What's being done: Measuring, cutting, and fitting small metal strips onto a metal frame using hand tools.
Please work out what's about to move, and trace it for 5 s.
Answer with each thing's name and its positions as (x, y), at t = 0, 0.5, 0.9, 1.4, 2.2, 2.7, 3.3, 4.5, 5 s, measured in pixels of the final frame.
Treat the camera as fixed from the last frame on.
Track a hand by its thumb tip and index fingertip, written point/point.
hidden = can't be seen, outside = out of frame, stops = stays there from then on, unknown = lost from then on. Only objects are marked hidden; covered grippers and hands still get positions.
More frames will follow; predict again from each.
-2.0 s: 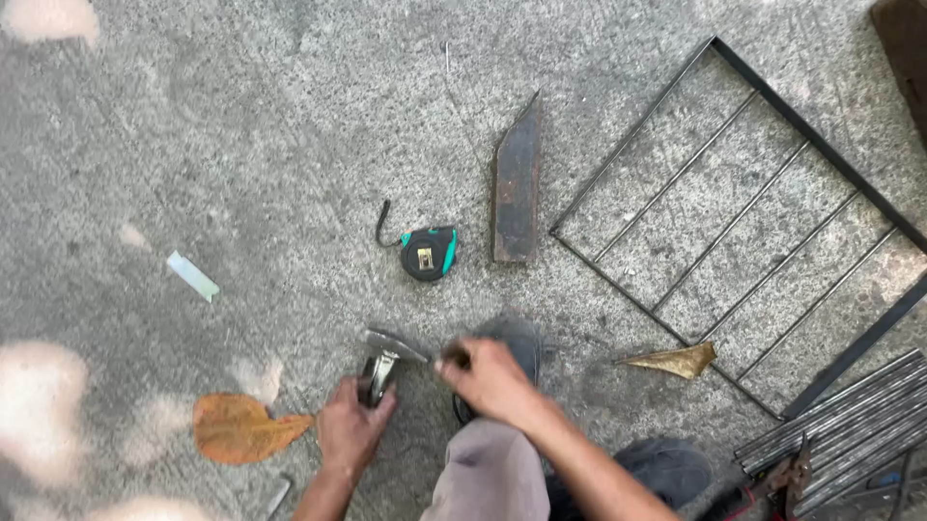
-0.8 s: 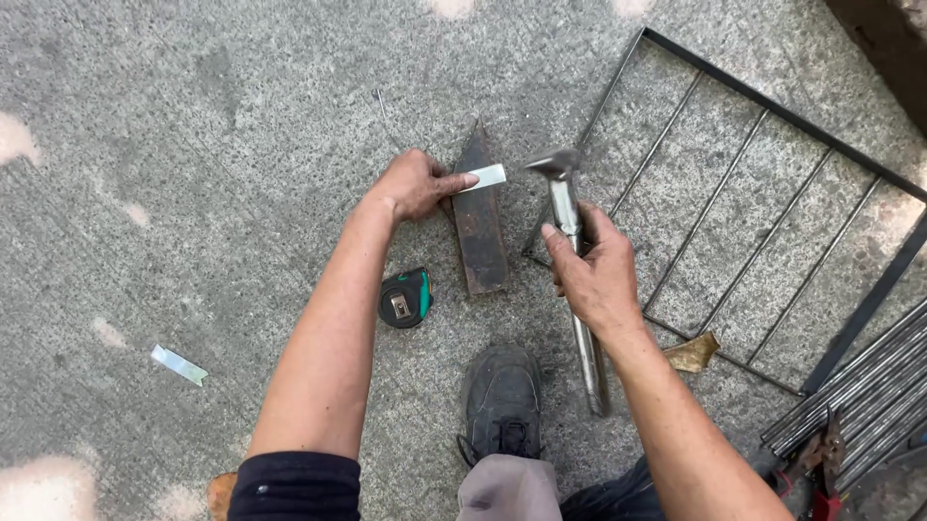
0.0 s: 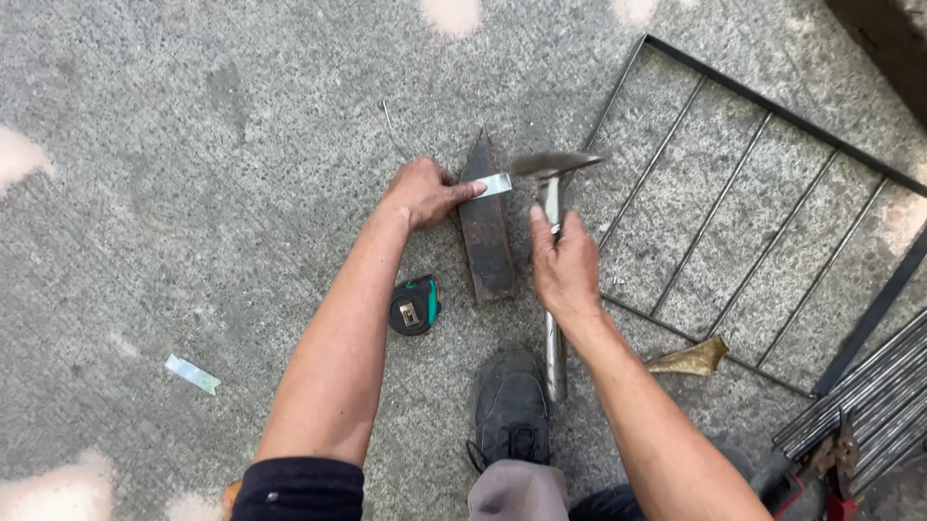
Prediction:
steel-handled hammer: (552, 236) (552, 243) (560, 247) (563, 245) (562, 248) (538, 195) (523, 199) stops
small galvanized metal strip: (488, 187) (483, 188) (481, 187) (477, 186) (472, 181) (452, 204) (490, 241) (575, 282) (568, 311)
left hand: (483, 190)/(457, 211) (483, 189)/(456, 204) (483, 190)/(456, 206) (477, 190)/(452, 207) (471, 186)/(449, 191) (438, 200)/(449, 243) (476, 246)/(477, 263) (588, 294)/(568, 267) (576, 334)/(582, 312)
right hand: (537, 215)/(544, 237) (551, 206)/(547, 236) (546, 198)/(544, 236) (541, 183)/(542, 220) (530, 201)/(543, 236) (523, 204)/(551, 163) (523, 213)/(517, 210) (617, 291)/(613, 268) (606, 287)/(599, 272)

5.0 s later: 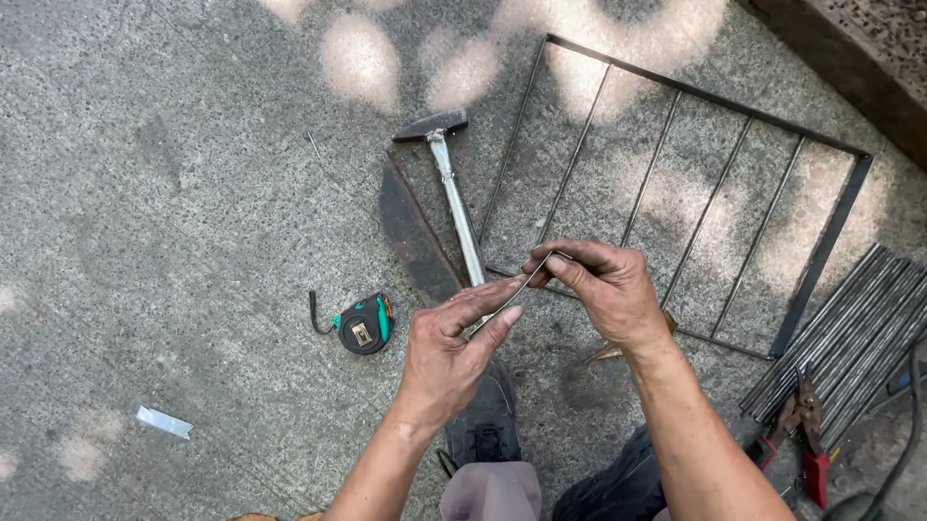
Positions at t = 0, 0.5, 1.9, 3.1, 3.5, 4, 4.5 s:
small galvanized metal strip: (511, 294) (508, 281) (585, 230) (506, 233) (511, 233) (500, 258) (500, 263)
black and teal tape measure: (364, 324) (364, 324) (429, 368) (454, 382) (454, 380) (469, 355) (469, 378)
left hand: (517, 316)/(520, 294) (493, 311)/(493, 294) (451, 357)/(452, 334) (456, 358)/(461, 343) (459, 357)/(464, 342) (483, 314)/(483, 302) (495, 314)/(504, 308)
right hand: (549, 264)/(540, 250) (550, 256)/(542, 245) (561, 188)/(561, 184) (522, 201)/(500, 182) (520, 200)/(502, 179) (502, 221)/(492, 200) (500, 230)/(485, 211)

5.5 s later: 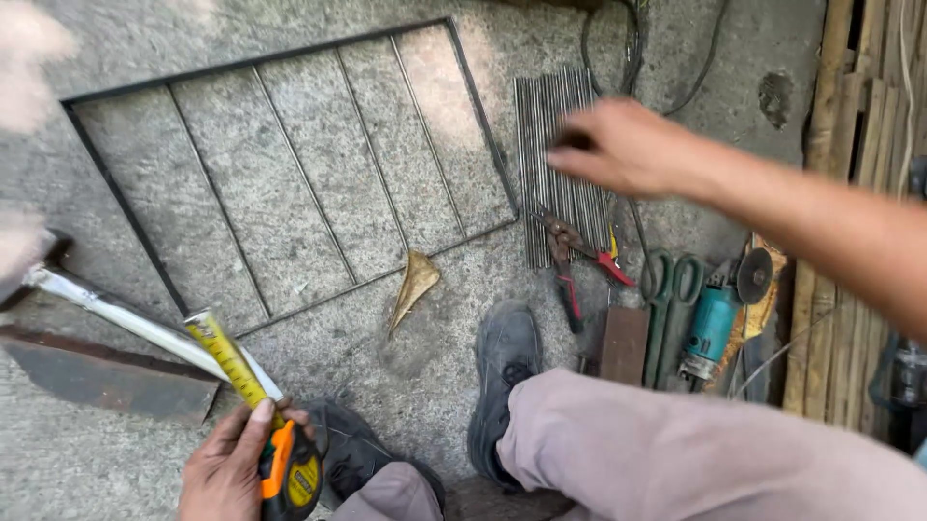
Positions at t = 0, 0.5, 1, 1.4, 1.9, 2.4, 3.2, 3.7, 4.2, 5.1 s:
small galvanized metal strip: (243, 359) (251, 393) (223, 418) (218, 422) (194, 421) (170, 419) (178, 410) stops
black and teal tape measure: (290, 470) outside outside outside outside outside outside outside outside outside
red-handled tin snips: (575, 260) (557, 244) (498, 124) (118, 375) (101, 364) (94, 355) (165, 399) (277, 445) (263, 453) (263, 448)
left hand: (260, 414)/(279, 407) (267, 427)/(291, 414) (250, 454)/(265, 441) (247, 453)/(264, 439) (204, 457)/(226, 452) (204, 455)/(226, 457) (199, 453)/(217, 447) stops
right hand: (547, 170)/(551, 162) (554, 287)/(585, 232) (541, 189)/(534, 164) (202, 391)/(194, 346) (185, 375)/(161, 309) (185, 366)/(161, 294) (250, 396)/(252, 350) (339, 433)/(351, 417) (329, 435)/(336, 419) (335, 424)/(340, 409)

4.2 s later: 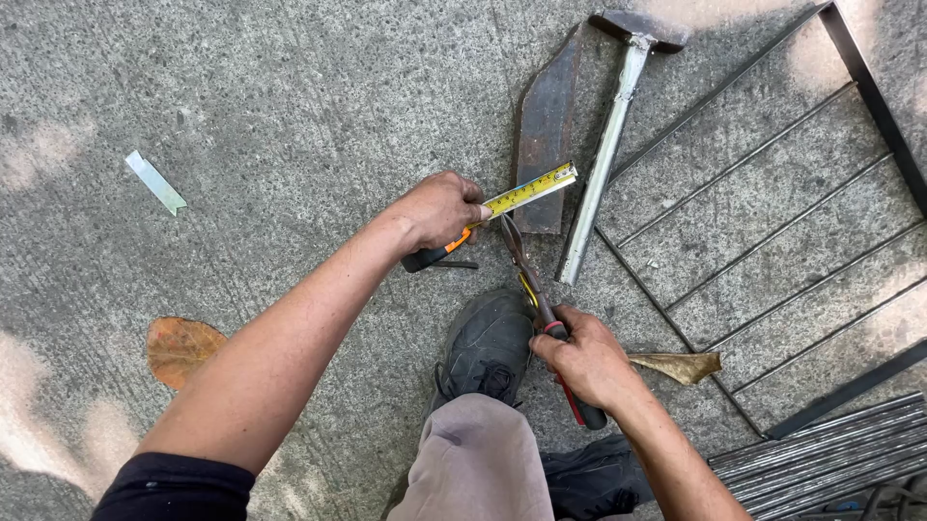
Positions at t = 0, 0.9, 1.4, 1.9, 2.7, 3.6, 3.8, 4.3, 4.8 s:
steel-handled hammer: (616, 123) (616, 123) (616, 123) (616, 123) (616, 123) (687, 48) (664, 34) (654, 27) (670, 19)
small galvanized metal strip: (533, 194) (532, 193) (530, 192) (537, 173) (537, 173) (533, 140) (534, 130) (537, 119) (548, 117)
black and teal tape measure: (436, 249) (434, 249) (433, 248) (393, 254) (375, 408) stops
red-handled tin snips: (545, 311) (546, 307) (547, 303) (517, 330) (397, 262) stops
left hand: (482, 218)/(484, 225) (482, 218)/(482, 221) (479, 217)/(481, 222) (419, 199)/(425, 199) (411, 246)/(385, 228) (534, 130)/(531, 166) (491, 101)/(464, 116) (539, 91)/(505, 113) (538, 123)/(504, 131)
right hand: (540, 347)/(539, 338) (543, 344)/(545, 337) (542, 340)/(552, 338) (516, 370)/(539, 348) (584, 214)/(629, 187) (584, 153)/(612, 155) (584, 139)/(611, 135) (581, 118)/(608, 115) (587, 120)/(614, 115)

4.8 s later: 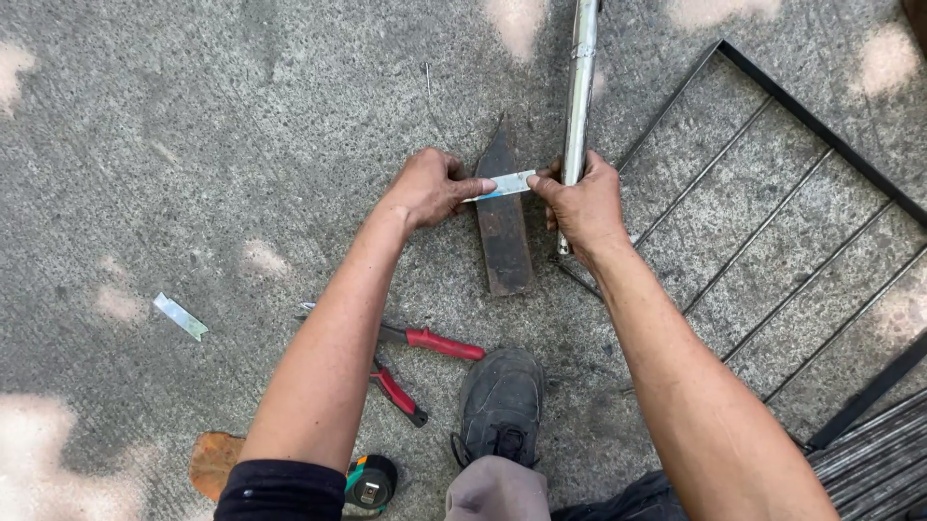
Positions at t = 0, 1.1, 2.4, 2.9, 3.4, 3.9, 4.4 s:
steel-handled hammer: (579, 87) (593, 233) (594, 265) (591, 272) (564, 244) outside outside
small galvanized metal strip: (501, 185) (507, 179) (488, 189) (484, 185) (515, 186) (586, 283) outside
left hand: (492, 194)/(466, 205) (495, 187)/(471, 196) (482, 195)/(457, 202) (477, 195)/(449, 196) (485, 196)/(482, 191) (580, 296)/(574, 300) outside
right hand: (533, 182)/(557, 173) (562, 234)/(569, 242) (555, 241)/(557, 257) (553, 257)/(556, 261) (545, 215)/(535, 227) (637, 324)/(628, 295) outside

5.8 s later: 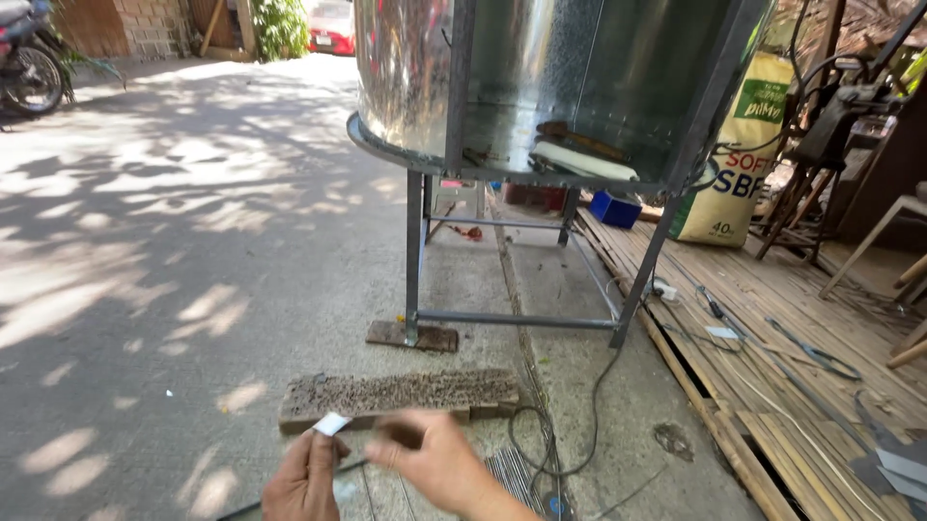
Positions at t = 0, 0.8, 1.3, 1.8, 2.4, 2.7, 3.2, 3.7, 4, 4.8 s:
small galvanized metal strip: (330, 426) (368, 440) (341, 489) outside outside outside outside (417, 486) outside outside
left hand: (330, 444)/(351, 444) (383, 434)/(381, 416) (371, 482)/(369, 461) outside outside outside outside (408, 494)/(403, 508) outside outside
right hand: (369, 459)/(368, 448) (403, 460)/(399, 425) (395, 514)/(382, 476) outside outside outside outside (430, 483)/(425, 476) outside outside

